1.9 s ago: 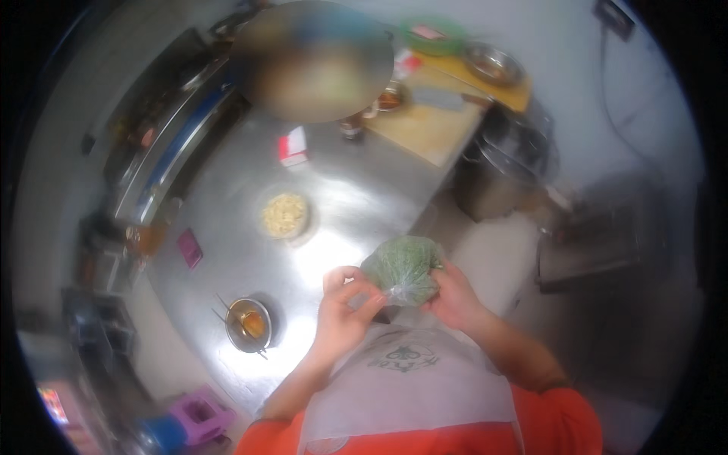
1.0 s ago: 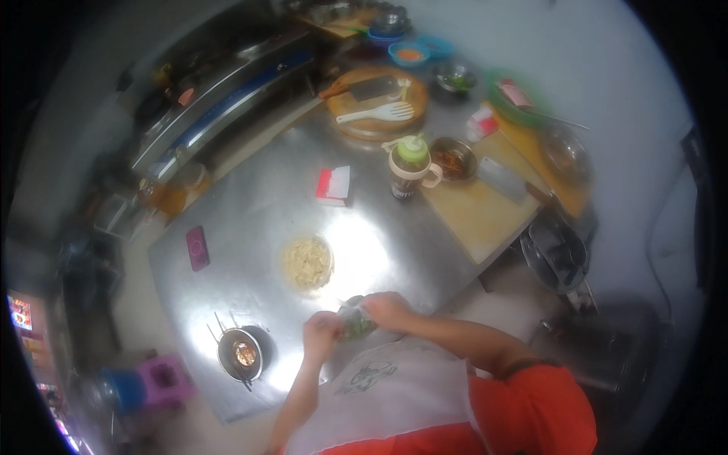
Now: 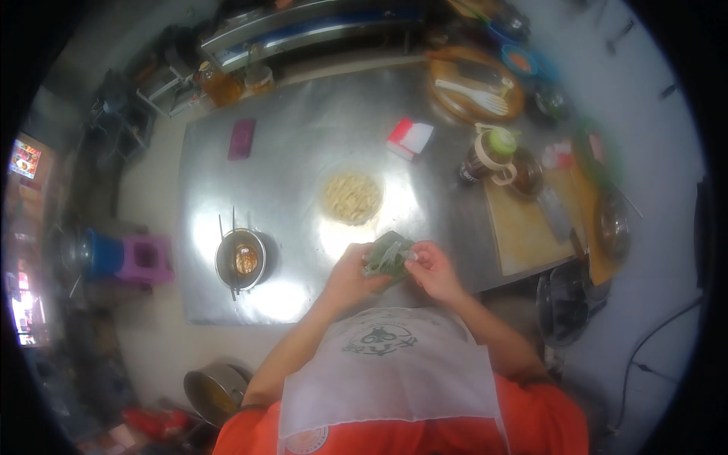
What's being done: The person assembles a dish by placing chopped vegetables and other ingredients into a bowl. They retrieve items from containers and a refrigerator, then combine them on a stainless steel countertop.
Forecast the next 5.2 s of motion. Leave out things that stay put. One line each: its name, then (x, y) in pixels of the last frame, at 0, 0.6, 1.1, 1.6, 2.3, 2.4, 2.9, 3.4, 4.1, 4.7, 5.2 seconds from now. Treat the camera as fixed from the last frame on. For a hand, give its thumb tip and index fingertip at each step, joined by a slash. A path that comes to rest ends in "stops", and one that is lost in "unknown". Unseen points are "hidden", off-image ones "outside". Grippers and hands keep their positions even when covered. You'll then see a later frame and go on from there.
handful of chopped greens: hidden hidden (379, 262) (381, 264) (372, 195) (360, 190) (343, 192) (343, 192) (343, 192) hidden hidden
small handful of chopped greens: hidden hidden hidden hidden hidden hidden hidden hidden (393, 223) (353, 195) hidden
left hand: (381, 267)/(376, 260) (367, 286)/(372, 282) (357, 286)/(364, 281) (358, 284)/(363, 281) (361, 283)/(364, 278) (361, 283)/(365, 277) (362, 283)/(367, 275) (362, 281)/(368, 275) (363, 280)/(369, 271) (357, 280)/(365, 269) (345, 220)/(346, 230)
right hand: (408, 263)/(409, 253) (383, 271)/(382, 271) (385, 261)/(375, 251) (383, 264)/(380, 256) (362, 192)/(356, 189) (358, 192)/(349, 185) (363, 181)/(356, 173) (393, 269)/(389, 268) (386, 224)/(384, 219) (356, 195)/(350, 191) (359, 205)/(358, 201)

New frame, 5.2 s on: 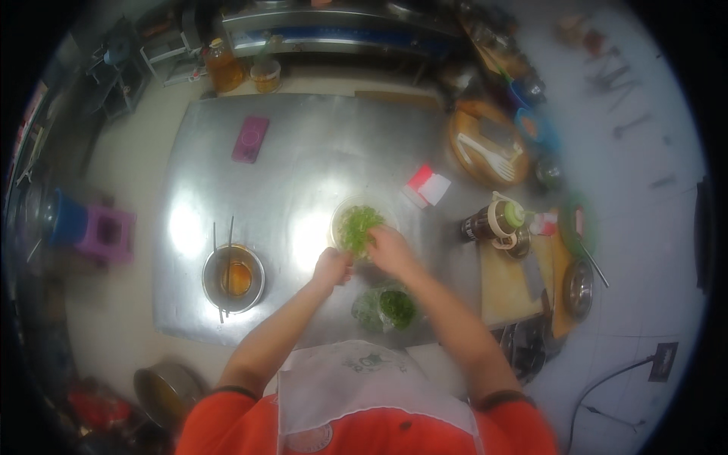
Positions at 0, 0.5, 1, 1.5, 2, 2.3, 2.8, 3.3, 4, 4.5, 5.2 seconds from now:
clear plastic bowl of noodles: (361, 230) (361, 230) (361, 230) (361, 230) (394, 223) (407, 190) (155, 200) (99, 338) (41, 322) (32, 326) hidden
left hand: (350, 253)/(348, 262) (371, 250)/(367, 237) (367, 251)/(363, 247) (318, 283)/(317, 277) (309, 439)/(309, 440) (278, 434)/(280, 434) (166, 381)/(172, 383) (161, 395)/(166, 398) (48, 338)/(53, 337) (34, 336)/(36, 334) unknown
right hand: (370, 242)/(369, 237) (380, 243)/(376, 242) (394, 256)/(387, 255) (398, 202)/(388, 193) (419, 233)/(413, 231) (429, 186)/(424, 186) (178, 201)/(177, 200) (99, 326)/(100, 327) (38, 314)/(40, 316) (26, 318)/(29, 319) unknown

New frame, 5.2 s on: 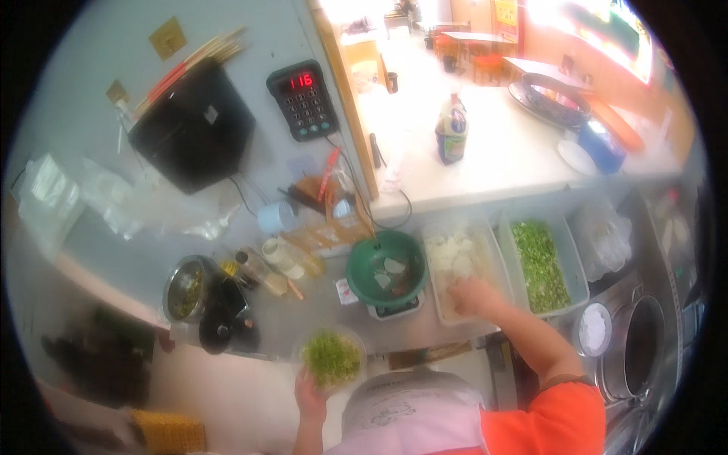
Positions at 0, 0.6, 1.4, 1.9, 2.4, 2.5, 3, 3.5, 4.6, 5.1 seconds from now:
clear plastic bowl of noodles: (332, 357) (325, 331) (319, 327) (318, 327) (318, 326) (318, 327) (320, 326) (318, 333) (318, 326) (367, 349)
white onion slices: hidden hidden hidden hidden hidden hidden (458, 261) hidden (317, 330) (368, 360)
left hand: (311, 374)/(312, 361) (307, 352)/(301, 336) (301, 331)/(304, 321) (303, 333)/(304, 323) (305, 334)/(306, 323) (306, 335)/(306, 324) (307, 338)/(307, 325) (314, 348)/(310, 330) (301, 341)/(300, 330) (336, 370)/(339, 344)
right hand: (462, 306)/(456, 295) (459, 308)/(456, 306) (451, 312)/(450, 310) (462, 288)/(457, 285) (454, 309)/(452, 298) (453, 309)/(452, 302) (457, 244)/(457, 257) (296, 311)/(312, 314) (481, 245)/(477, 251) (405, 370)/(414, 346)

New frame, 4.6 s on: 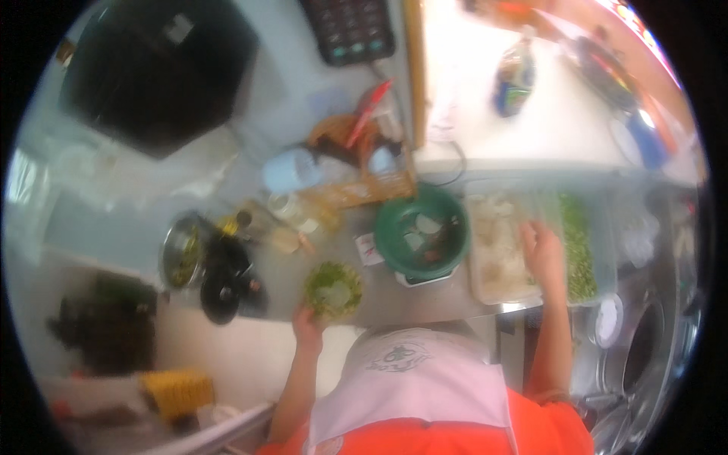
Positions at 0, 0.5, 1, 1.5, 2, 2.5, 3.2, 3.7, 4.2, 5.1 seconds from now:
clear plastic bowl of noodles: (333, 291) (396, 330) (449, 454) outside outside outside outside hidden hidden hidden
white onion slices: (333, 296) (395, 342) outside outside outside outside outside hidden hidden hidden
left hand: (315, 311)/(313, 296) (359, 352)/(361, 319) outside/(443, 448) outside outside outside outside outside outside unknown
right hand: (534, 226)/(526, 229) (438, 359)/(446, 326) outside outside outside outside unknown

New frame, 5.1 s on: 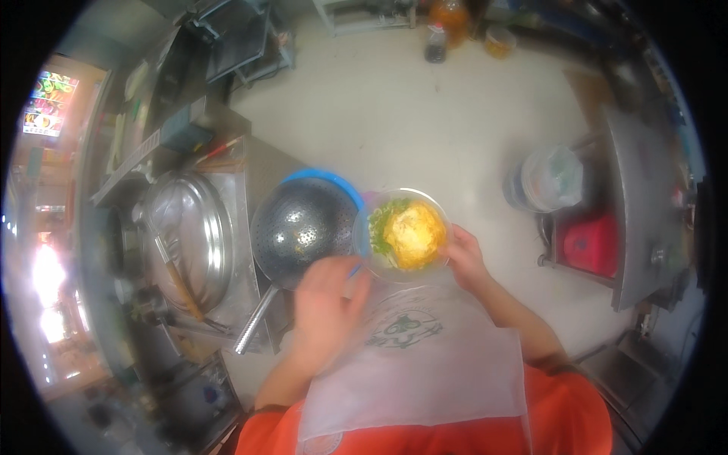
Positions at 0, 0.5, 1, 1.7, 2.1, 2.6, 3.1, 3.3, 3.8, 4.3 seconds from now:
clear plastic bowl of noodles: (404, 234) (405, 234) (302, 329) (195, 409) (158, 405) (138, 394) (131, 392) (136, 392) (131, 387) (131, 387)
fried egg: (415, 235) (418, 233) (306, 330) (189, 413) (150, 406) (131, 396) (125, 392) (131, 391) (127, 387) (126, 388)
left hand: (365, 278)/(360, 262) (381, 280)/(385, 271) (236, 413)/(215, 402) (197, 425)/(193, 413) (161, 420)/(166, 414) (140, 407)/(143, 402) (131, 404)/(136, 402) (136, 404)/(143, 405) (134, 399)/(140, 399) (134, 399)/(138, 400)
right hand: (440, 249)/(435, 226) (446, 245)/(436, 221) (339, 324)/(325, 303) (197, 408)/(196, 397) (156, 399)/(156, 392) (133, 383)/(136, 380) (105, 363)/(104, 359) (110, 358)/(108, 354) (113, 352)/(114, 351) (112, 352)/(112, 349)

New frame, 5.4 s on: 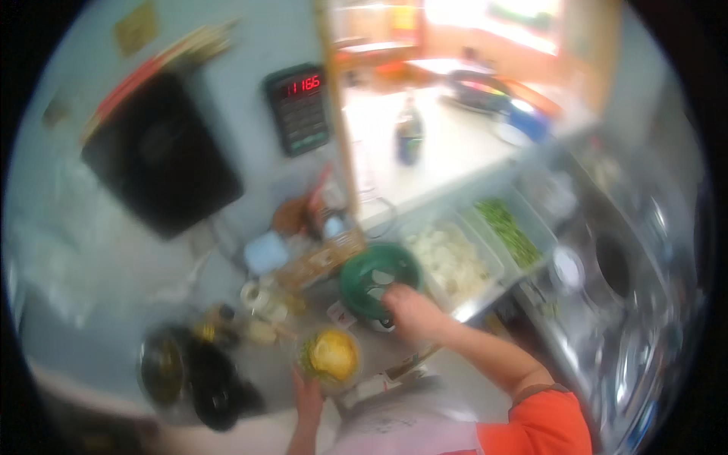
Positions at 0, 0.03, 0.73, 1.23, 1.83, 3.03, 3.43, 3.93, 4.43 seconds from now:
clear plastic bowl of noodles: (328, 357) (327, 362) (527, 452) outside hidden hidden hidden hidden hidden
fried egg: (333, 354) (332, 359) outside outside hidden hidden hidden hidden hidden
left hand: (311, 382)/(296, 375) (308, 380)/(295, 374) (519, 440)/(522, 422) outside/(597, 450) outside/(612, 450) (658, 354)/(656, 354) (667, 342)/(665, 341) (661, 330)/(657, 333) (676, 325)/(673, 325)
right hand: (399, 323)/(392, 311) (399, 337)/(393, 324) outside outside unknown

